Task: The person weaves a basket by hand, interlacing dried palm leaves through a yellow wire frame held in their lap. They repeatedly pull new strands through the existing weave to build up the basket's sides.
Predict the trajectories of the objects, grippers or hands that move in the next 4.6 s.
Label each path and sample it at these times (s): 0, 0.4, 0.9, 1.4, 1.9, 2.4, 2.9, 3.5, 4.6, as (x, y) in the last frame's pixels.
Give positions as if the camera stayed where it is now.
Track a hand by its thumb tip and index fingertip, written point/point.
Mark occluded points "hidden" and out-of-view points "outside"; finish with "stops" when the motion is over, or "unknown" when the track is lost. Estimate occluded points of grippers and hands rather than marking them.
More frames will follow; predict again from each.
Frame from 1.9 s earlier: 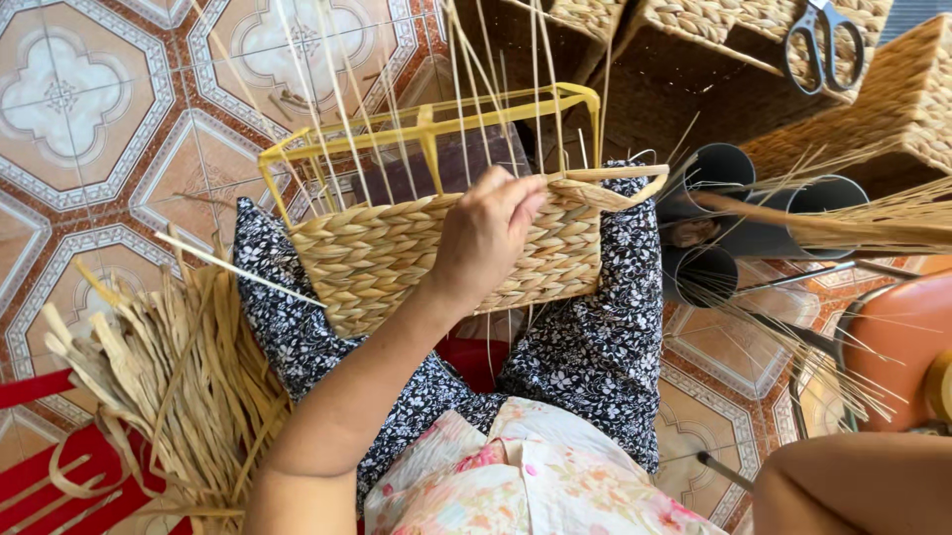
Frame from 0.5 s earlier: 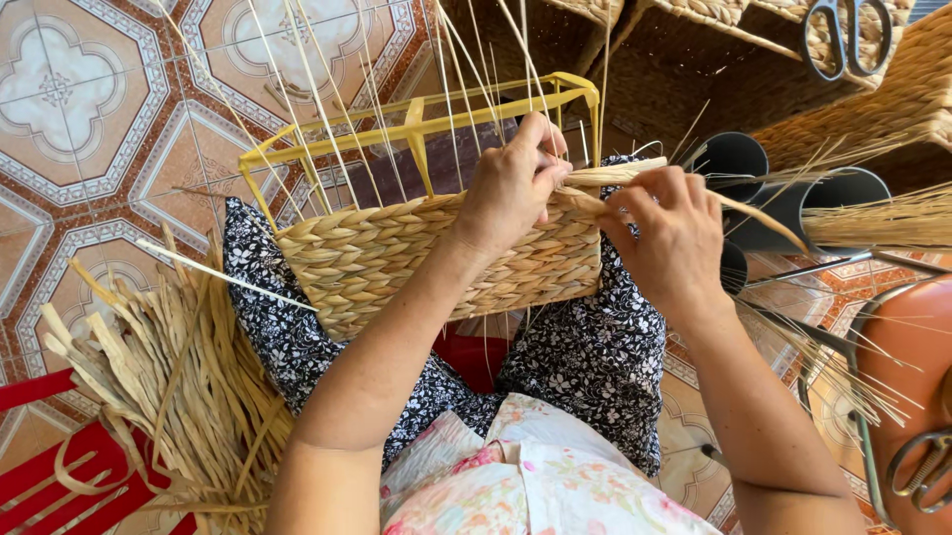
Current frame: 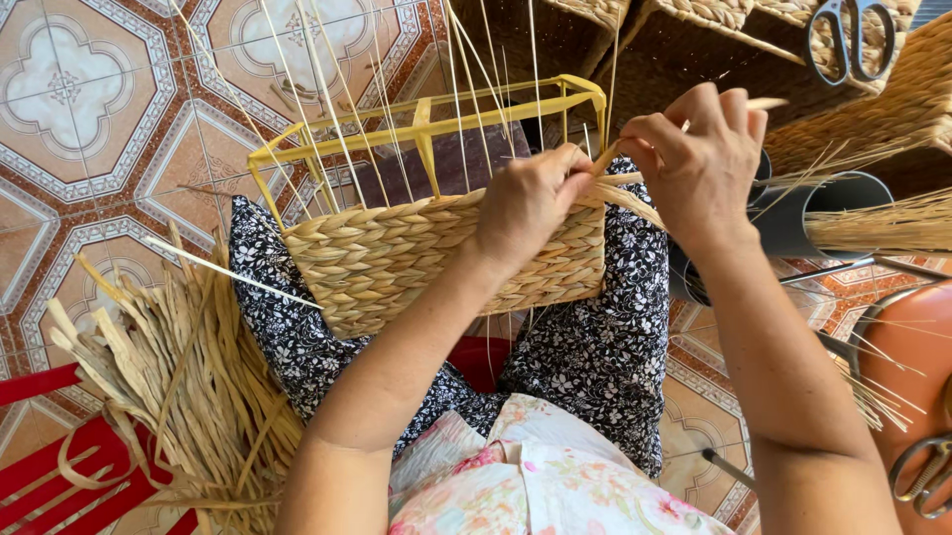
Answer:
thick dried palm leaf strand: (677, 126) (554, 61) (514, 55) (541, 72) (591, 107) (780, 191) (566, 71) (581, 72) (538, 124)
long dried palm leaf strand: (632, 202) (594, 194) (649, 249) (636, 239) (637, 241) (651, 253) (662, 178) (707, 194) (754, 137)
left hand: (593, 171)/(585, 176) (581, 175)/(568, 180) (578, 160)/(569, 150) (590, 155)/(593, 157) (578, 150)/(580, 146) (629, 178)/(620, 151) (598, 151)/(597, 147) (598, 150)/(599, 148) (573, 149)/(570, 142)
right hand: (619, 138)/(633, 132) (603, 156)/(597, 133) (616, 189)/(612, 180) (615, 142)/(607, 135) (644, 119)/(635, 118) (764, 183)/(790, 155) (627, 186)/(625, 162) (636, 184)/(629, 167) (606, 151)/(616, 120)

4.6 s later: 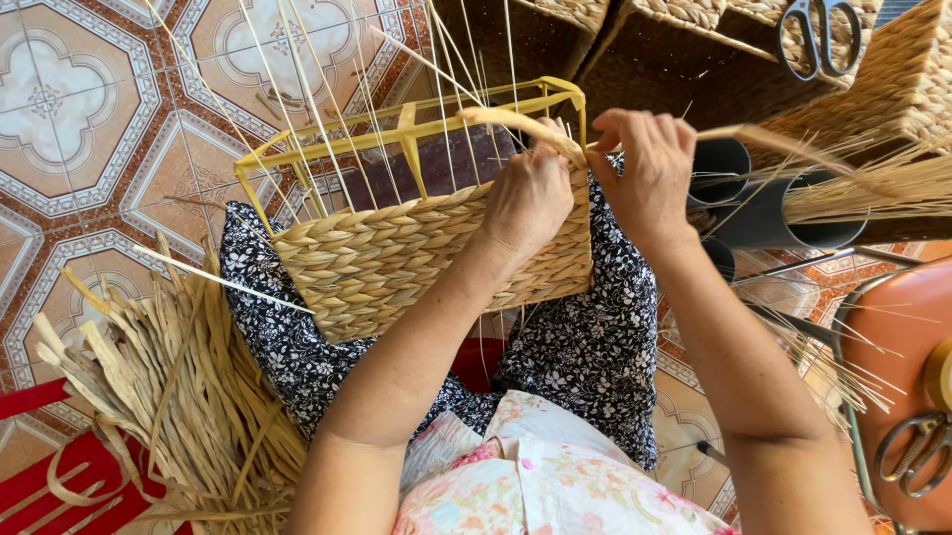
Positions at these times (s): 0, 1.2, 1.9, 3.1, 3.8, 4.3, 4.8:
thick dried palm leaf strand: (524, 125) (544, 139) stops
long dried palm leaf strand: (736, 132) (465, 197) (416, 189) stops
thin reed stick: hidden hidden (693, 170) (466, 290) (465, 360) (490, 345) (526, 334)
left hand: (560, 149)/(557, 142) (476, 187)/(498, 188) (289, 295)/(313, 289) (445, 260)/(465, 249) (431, 284)/(459, 279) (465, 329)/(486, 328) (503, 355)/(515, 358)
right hand: (592, 150)/(601, 120) (619, 170)/(618, 159) (692, 151)/(696, 153) (556, 388)/(544, 366) (544, 330)/(531, 315) (500, 304)/(493, 294) (574, 251)/(554, 253)

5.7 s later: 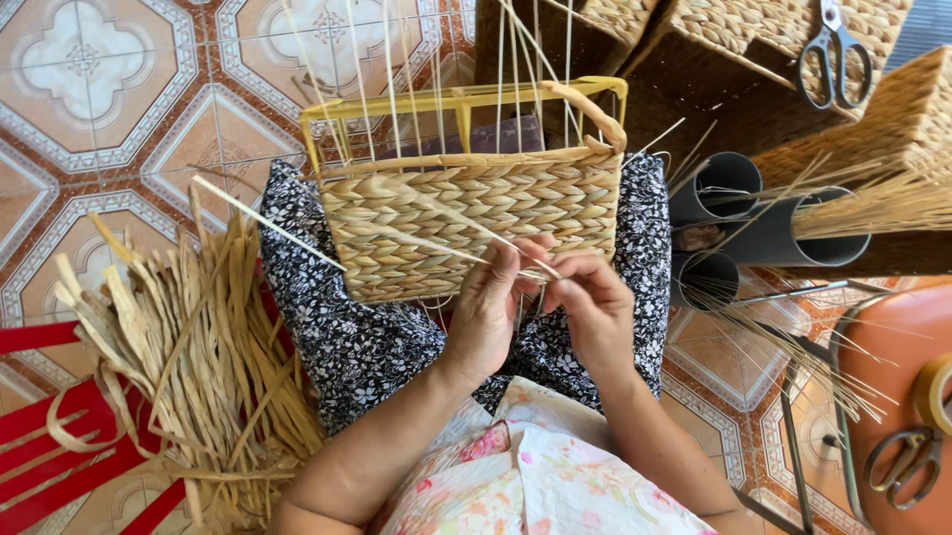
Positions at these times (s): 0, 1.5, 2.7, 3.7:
thick dried palm leaf strand: (591, 110) hidden (763, 112) (585, 124)
thin reed stick: (498, 253) (640, 131) (625, 153) (629, 86)
left hand: (511, 253)/(544, 260) (610, 146)/(604, 134) (615, 152)/(612, 135) (599, 116)/(596, 119)
right hand: (562, 284)/(562, 276) (630, 149)/(629, 153) (632, 157)/(630, 147) (612, 127)/(614, 119)

